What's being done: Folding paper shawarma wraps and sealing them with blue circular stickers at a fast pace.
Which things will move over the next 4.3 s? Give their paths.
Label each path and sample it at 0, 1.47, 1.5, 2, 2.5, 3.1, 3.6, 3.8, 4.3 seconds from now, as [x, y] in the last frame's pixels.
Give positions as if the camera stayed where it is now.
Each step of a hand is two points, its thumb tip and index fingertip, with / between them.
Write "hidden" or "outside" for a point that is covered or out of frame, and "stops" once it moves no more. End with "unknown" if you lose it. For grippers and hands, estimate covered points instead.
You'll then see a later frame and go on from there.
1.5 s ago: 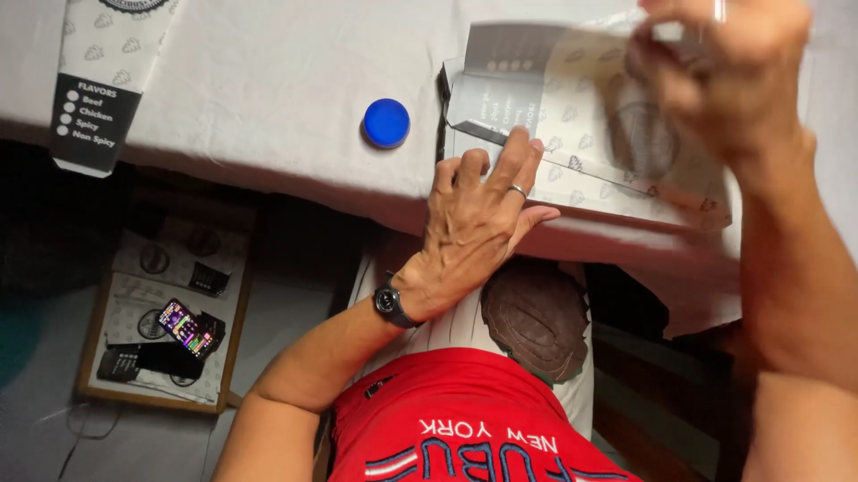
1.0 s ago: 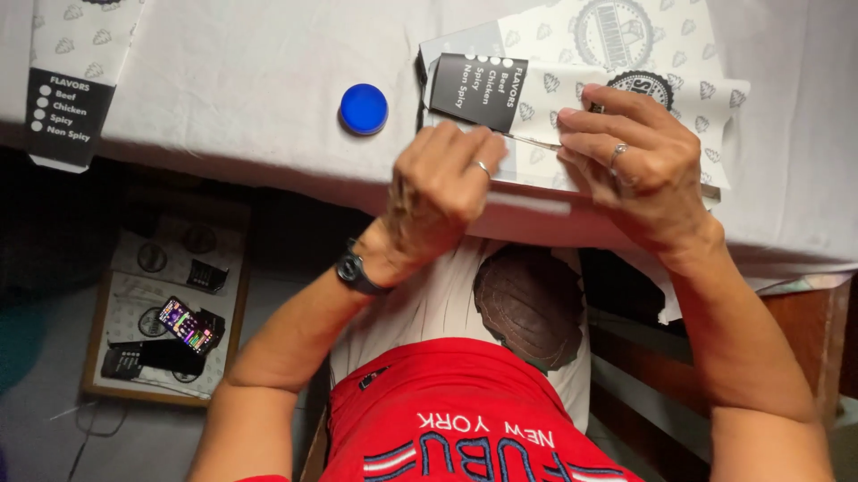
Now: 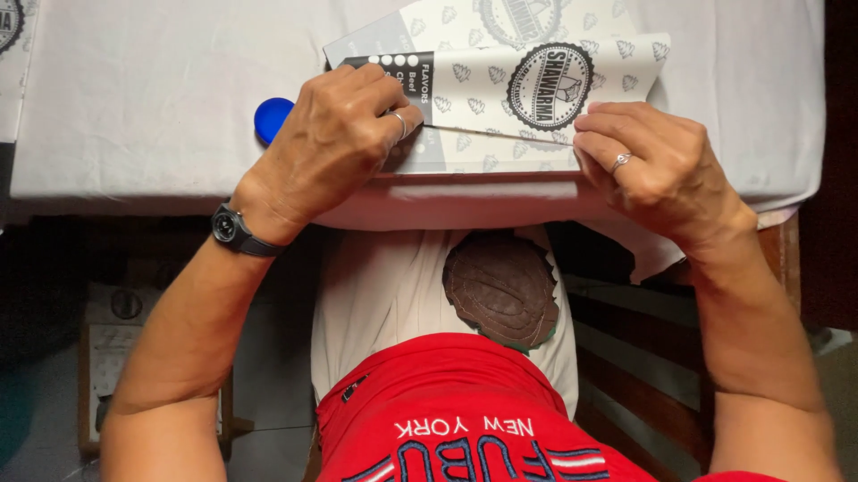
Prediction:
small jar with blue lid: [272, 120] [272, 120] [272, 120] [461, 70] [366, 68] [425, 61] [685, 22] [588, 130] [467, 65]
printed paper shawarma wrapper: [507, 91] [517, 80] [521, 78] [506, 84] [513, 86] [499, 92] stops
left hand: [394, 98]/[399, 118] [483, 167]/[487, 158] [485, 169]/[487, 157] [489, 184]/[487, 131] [491, 185]/[490, 133] [492, 185]/[496, 124] stops
right hand: [580, 135]/[586, 140] [393, 110]/[389, 95] [358, 122]/[353, 99] [465, 75]/[435, 72] [387, 86]/[357, 71] [440, 81]/[404, 66] [655, 52]/[663, 11] [595, 150]/[588, 113] [471, 93]/[450, 59]

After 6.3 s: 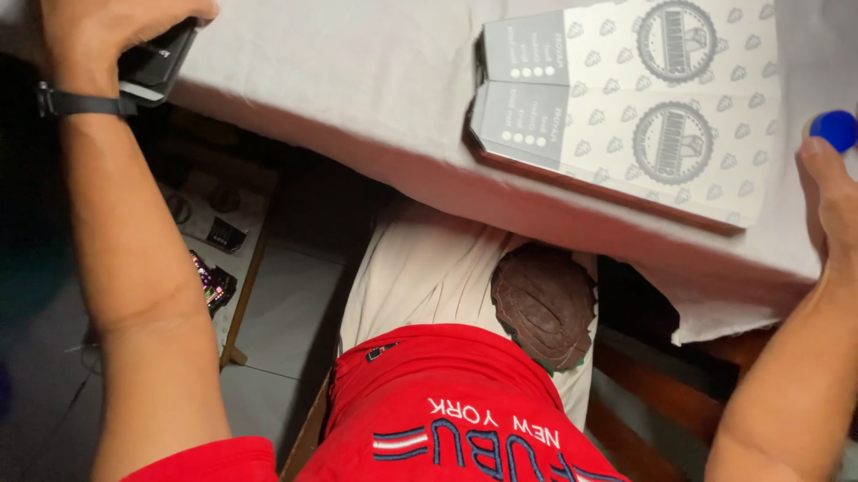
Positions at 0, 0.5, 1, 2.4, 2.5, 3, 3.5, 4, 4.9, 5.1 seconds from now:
printed paper shawarma wrapper: [158, 56] [258, 41] [364, 25] [339, 44] stops
printed paper shawarma wrapper: [150, 91] hidden hidden [281, 78] stops
right hand: [805, 140]/[825, 135] [709, 175]/[728, 165] [647, 196]/[662, 188] [630, 205]/[657, 187] [643, 185]/[656, 187] [615, 191]/[640, 180] [615, 184]/[634, 179] [637, 161]/[638, 172] [569, 183]/[586, 170] [580, 169]/[588, 170]

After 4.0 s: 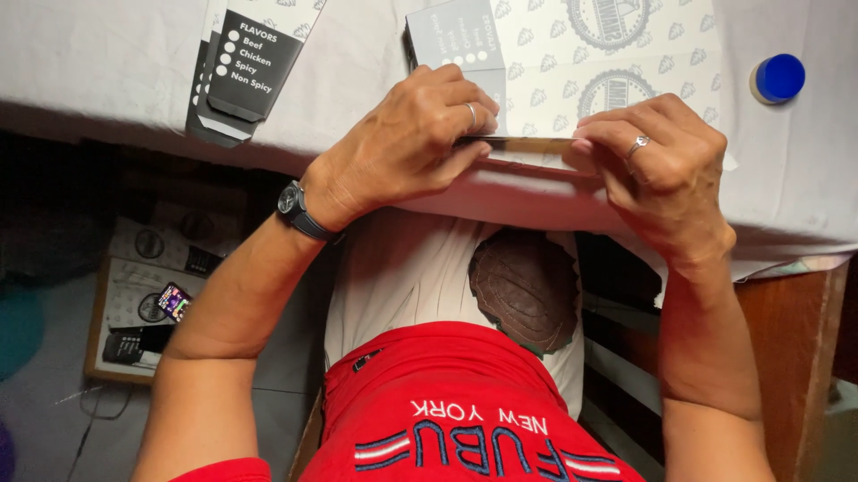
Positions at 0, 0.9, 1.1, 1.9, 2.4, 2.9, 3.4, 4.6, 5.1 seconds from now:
left hand: [486, 144]/[481, 132] [485, 145]/[481, 134] [486, 142]/[480, 136] [477, 128]/[469, 132] [463, 142]/[445, 135] [445, 135]/[431, 137] [447, 123]/[425, 126] [473, 166]/[525, 140] [499, 214]/[556, 139]
right hand: [582, 124]/[585, 135] [517, 155]/[531, 140] [527, 139]/[533, 139] [535, 128]/[543, 136] [505, 140]/[506, 144] [520, 138]/[514, 143] [509, 134]/[519, 134] [568, 145]/[584, 137] [602, 154]/[622, 148]

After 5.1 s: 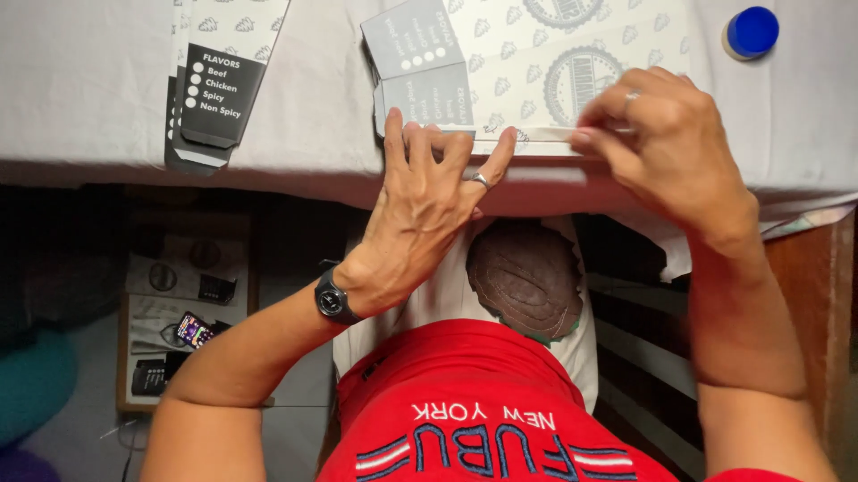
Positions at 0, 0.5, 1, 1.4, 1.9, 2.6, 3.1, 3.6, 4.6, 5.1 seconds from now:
small jar with blue lid: [751, 32] [751, 32] [751, 32] [751, 32] [760, 28] [568, 142] [611, 132] [577, 140] [501, 120] [480, 117]
printed paper shawarma wrapper: [536, 56] [538, 61] [539, 61] [539, 65] [537, 60] [529, 67] [530, 58] [509, 53] stops
left hand: [478, 209]/[517, 128] [477, 161]/[560, 126] [459, 154]/[558, 125] [452, 151]/[558, 122] [462, 152]/[556, 121] [474, 160]/[550, 123] [474, 162]/[550, 123] [460, 151]/[450, 134] [506, 138]/[505, 124] [502, 149]/[490, 121]
right hand: [572, 136]/[591, 127] [585, 135]/[588, 124] [621, 125]/[635, 122] [629, 138]/[676, 110] [730, 35]/[746, 30] [539, 161]/[558, 139] [582, 153]/[598, 134] [555, 167]/[573, 126] [529, 141]/[517, 131] [520, 143]/[522, 142]

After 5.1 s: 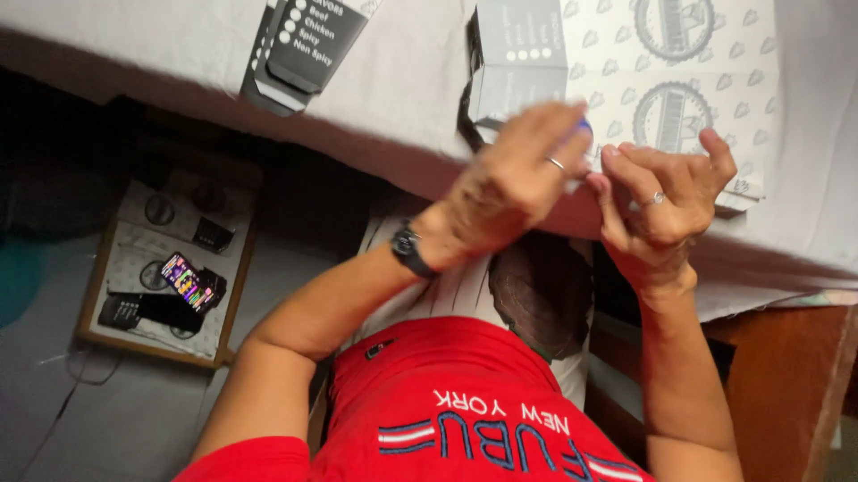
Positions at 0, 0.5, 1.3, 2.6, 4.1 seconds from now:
small jar with blue lid: [582, 127] [518, 104] [423, 69] stops
printed paper shawarma wrapper: [623, 78] [629, 77] [633, 74] [627, 71] [648, 100]
left hand: [588, 163]/[586, 133] [460, 102]/[505, 76] [556, 113]/[564, 117] [584, 175]/[572, 118] [537, 74]/[530, 100]
right hand: [602, 161]/[607, 161] [615, 152]/[607, 156] [627, 135]/[627, 160] unknown

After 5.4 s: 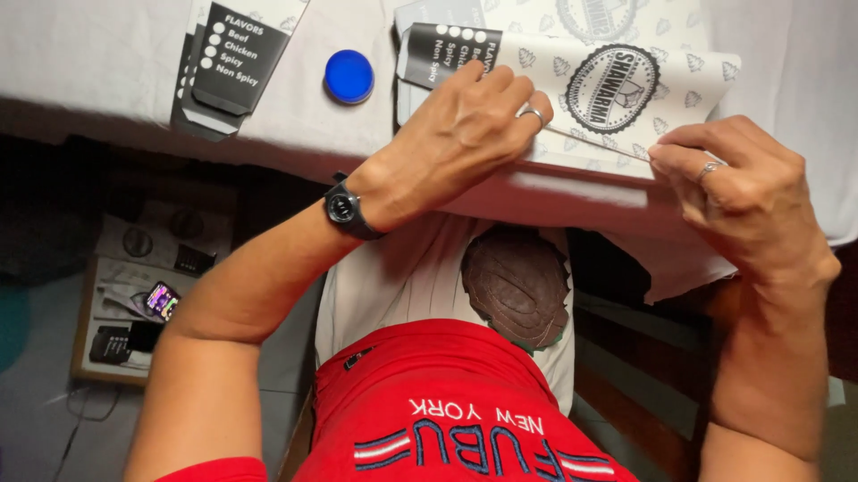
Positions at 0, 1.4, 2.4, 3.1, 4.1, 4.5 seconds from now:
small jar with blue lid: [349, 76] [425, 42] [532, 39] [497, 39] [660, 46] [769, 88]
left hand: [500, 101]/[521, 110] [503, 163]/[552, 130] [496, 158]/[554, 119] [499, 160]/[555, 121] [569, 194]/[561, 108] [535, 101]/[521, 134]
right hand: [667, 145]/[658, 157] [432, 62]/[408, 34] [538, 66]/[521, 45] [512, 58]/[491, 42] [642, 67]/[641, 46] [754, 97]/[772, 59]

